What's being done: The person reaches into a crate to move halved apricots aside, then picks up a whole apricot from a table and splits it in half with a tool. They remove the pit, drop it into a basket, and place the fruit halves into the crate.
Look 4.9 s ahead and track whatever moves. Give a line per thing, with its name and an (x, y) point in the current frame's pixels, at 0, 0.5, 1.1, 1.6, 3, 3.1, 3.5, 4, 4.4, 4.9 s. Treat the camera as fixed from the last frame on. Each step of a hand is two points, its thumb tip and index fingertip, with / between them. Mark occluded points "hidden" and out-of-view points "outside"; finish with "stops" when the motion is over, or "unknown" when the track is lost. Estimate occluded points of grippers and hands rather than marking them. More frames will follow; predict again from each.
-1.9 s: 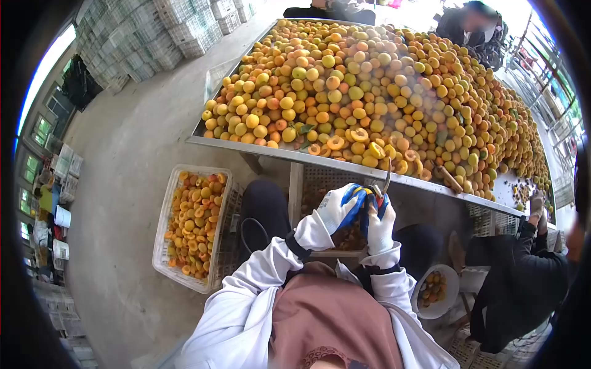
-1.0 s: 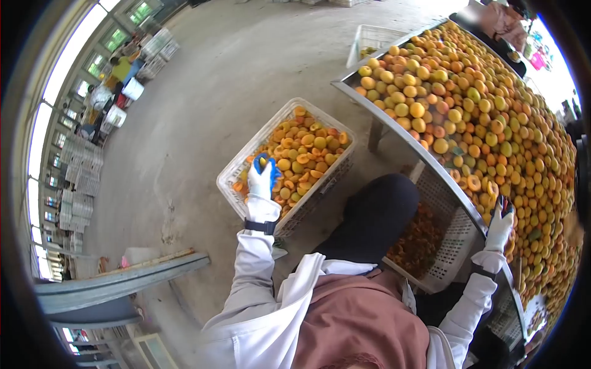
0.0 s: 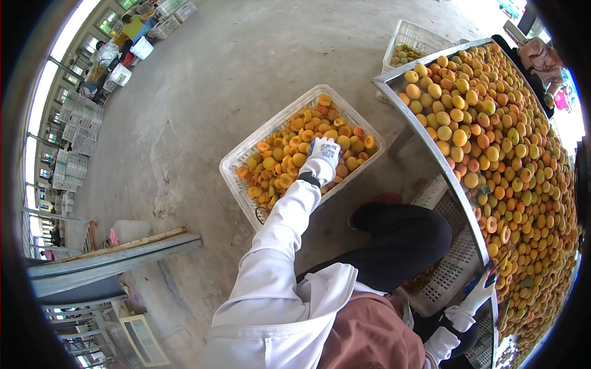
left hand: (333, 159)/(333, 153) (330, 149)/(327, 146) (324, 141)/(326, 143) (350, 126)/(348, 119) (337, 123)/(334, 120) (336, 122)/(334, 117) (340, 111)/(334, 109) (374, 165)/(377, 156) (366, 157)/(359, 144) (326, 172)/(319, 160)

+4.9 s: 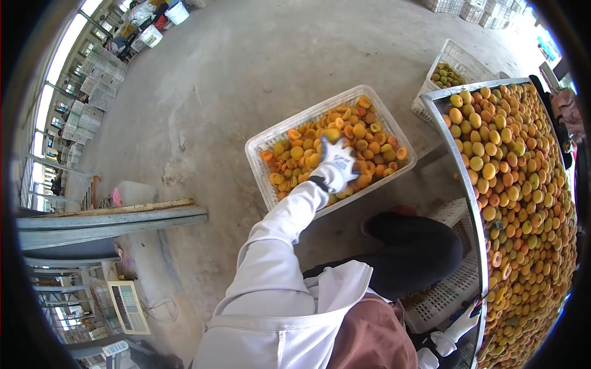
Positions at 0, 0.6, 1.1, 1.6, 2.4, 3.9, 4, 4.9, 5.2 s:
red-handled knife: (478, 305) (477, 312) (477, 319) (473, 318) (472, 317) (472, 324) stops
left hand: (357, 174)/(351, 161) (297, 164)/(293, 153) (374, 138)/(370, 128) (319, 156)/(316, 151) (363, 186)/(362, 178) (321, 198)/(318, 192) (303, 193)/(298, 190) (356, 157)/(359, 147) (387, 161)/(395, 146)
right hand: (474, 303)/(478, 301) (476, 310)/(478, 308) (471, 317)/(473, 314) stops

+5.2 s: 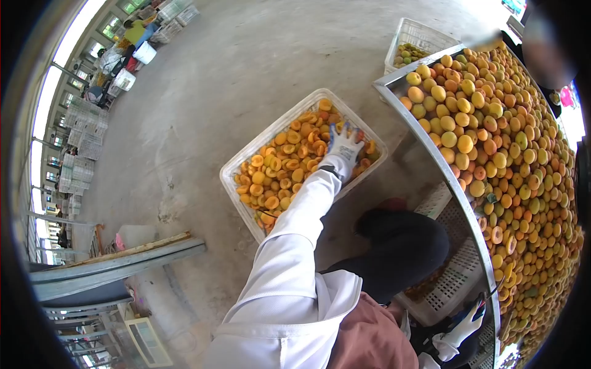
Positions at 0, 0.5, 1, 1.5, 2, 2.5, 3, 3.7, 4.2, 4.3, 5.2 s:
red-handled knife: (483, 305) (499, 306) (518, 300) (527, 318) (525, 284) (518, 288) stops
wooden-handled pitting tool: hidden (504, 324) (504, 324) (504, 324) (504, 324) (508, 313) (519, 334) (437, 292) (432, 296) (432, 300) (433, 302)
apricot half: hidden (511, 245) (511, 245) (514, 248) (517, 251) (489, 278) (483, 299) (453, 287) (453, 295) stops
left hand: (356, 159)/(362, 142) (326, 142)/(326, 132) (514, 236)/(524, 226) (511, 250)/(522, 246) (519, 263)/(525, 250) (498, 301)/(511, 264) (492, 296)/(499, 293) (466, 277)/(466, 289) (465, 288)/(464, 295) (464, 287)/(463, 296) (470, 288)/(463, 298)
right hand: (477, 303)/(478, 299) (493, 313)/(493, 306) (513, 305)/(511, 303) (525, 325)/(526, 321) (520, 295)/(525, 294) (508, 320)/(516, 318) (518, 338)/(520, 336) (433, 311)/(441, 307) (432, 309)/(440, 304) (435, 311)/(439, 304) (435, 312)/(431, 308)

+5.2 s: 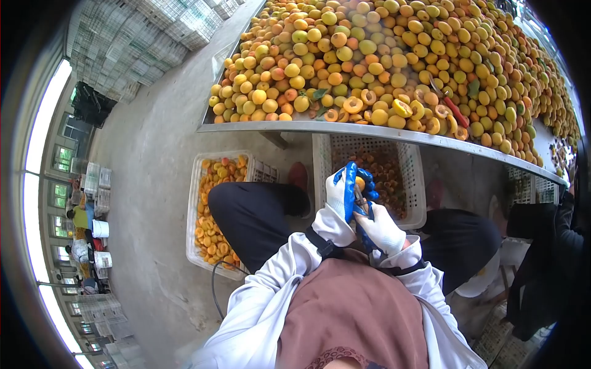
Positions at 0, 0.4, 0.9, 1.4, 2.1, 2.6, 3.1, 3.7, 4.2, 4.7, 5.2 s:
wooden-handled pitting tool: (362, 205) (360, 206) (359, 206) (357, 214) (390, 198) (372, 217) (400, 205) (391, 199) (397, 197) (380, 207) (383, 205)
apricot half: (359, 184) (355, 188) (357, 186) (355, 197) (354, 188) (360, 201) (215, 199) hidden hidden hidden hidden
apricot half: (353, 104) (353, 104) (353, 104) (353, 104) (353, 104) (353, 104) (353, 104) (354, 103) (361, 122) (378, 181) (384, 184)
left hand: (351, 163)/(366, 176) (352, 166)/(362, 177) (351, 167)/(364, 178) (356, 176)/(363, 188) (336, 168)/(363, 168) (353, 191)/(370, 187) (210, 197)/(212, 182) (355, 107)/(342, 91) (363, 118)/(360, 108) (372, 168)/(384, 167) (379, 173)/(391, 177)
right hand: (353, 212)/(349, 212) (355, 216)/(357, 208) (349, 216)/(350, 214) (350, 223)/(349, 213) (375, 204)/(381, 195) (361, 219)/(368, 205) (389, 207)/(397, 200) (381, 206)/(389, 199) (386, 207)/(390, 197) (372, 215)/(374, 204) (374, 212)/(375, 204)

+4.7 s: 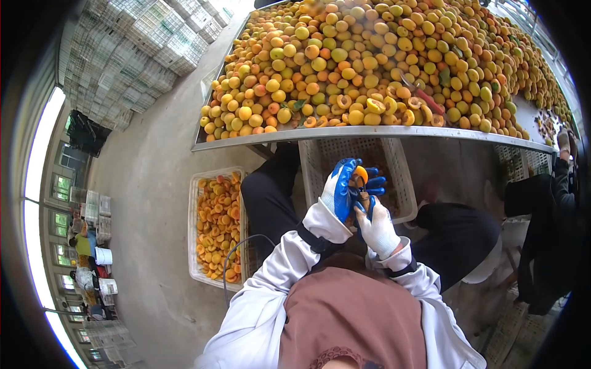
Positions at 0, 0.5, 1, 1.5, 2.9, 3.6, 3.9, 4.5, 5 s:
wooden-handled pitting tool: (364, 198) (367, 197) (364, 197) (364, 198) (362, 207) (357, 208) (358, 211) (366, 199) (382, 190)
apricot half: (360, 175) (366, 178) (362, 177) (363, 181) (361, 188) (354, 190) (356, 192) (363, 185) (355, 178)
left hand: (350, 162)/(362, 160) (358, 166)/(370, 169) (353, 166)/(365, 167) (356, 170)/(366, 170) (361, 174)/(365, 177) (350, 171)/(364, 182) (353, 168)/(366, 185) (359, 163)/(380, 170) (339, 161)/(361, 160)
right hand: (357, 208)/(358, 198) (360, 205)/(361, 198) (358, 206)/(361, 195) (356, 205)/(359, 199) (356, 206)/(354, 213) (349, 214)/(344, 209) (352, 211)/(344, 200) (363, 205)/(361, 209) (377, 204)/(372, 198)

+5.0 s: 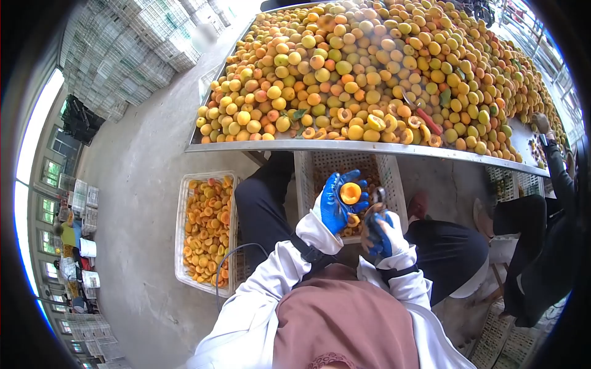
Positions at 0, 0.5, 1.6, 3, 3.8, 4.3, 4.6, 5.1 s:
wooden-handled pitting tool: (378, 207) (365, 208) (382, 205) (360, 217) (360, 222) (358, 226) (351, 226) (376, 206)
apricot half: (350, 193) (317, 191) hidden hidden hidden hidden hidden hidden
apricot half: (376, 123) (376, 123) (376, 121) (355, 199) (361, 201) (355, 207) (349, 199) (317, 182)
left hand: (337, 175)/(359, 175) (314, 188)/(323, 177) (382, 130)/(366, 112) (342, 171)/(366, 188) (354, 177)/(369, 195) (360, 180)/(364, 210) (343, 172)/(355, 186) (309, 168)/(323, 160)
right hand: (372, 220)/(367, 214) (353, 217)/(357, 209) (370, 214)/(377, 205) (356, 228)/(357, 221) (356, 228)/(353, 223) (356, 230)/(355, 238) (354, 238)/(349, 237) (362, 219)/(365, 209)

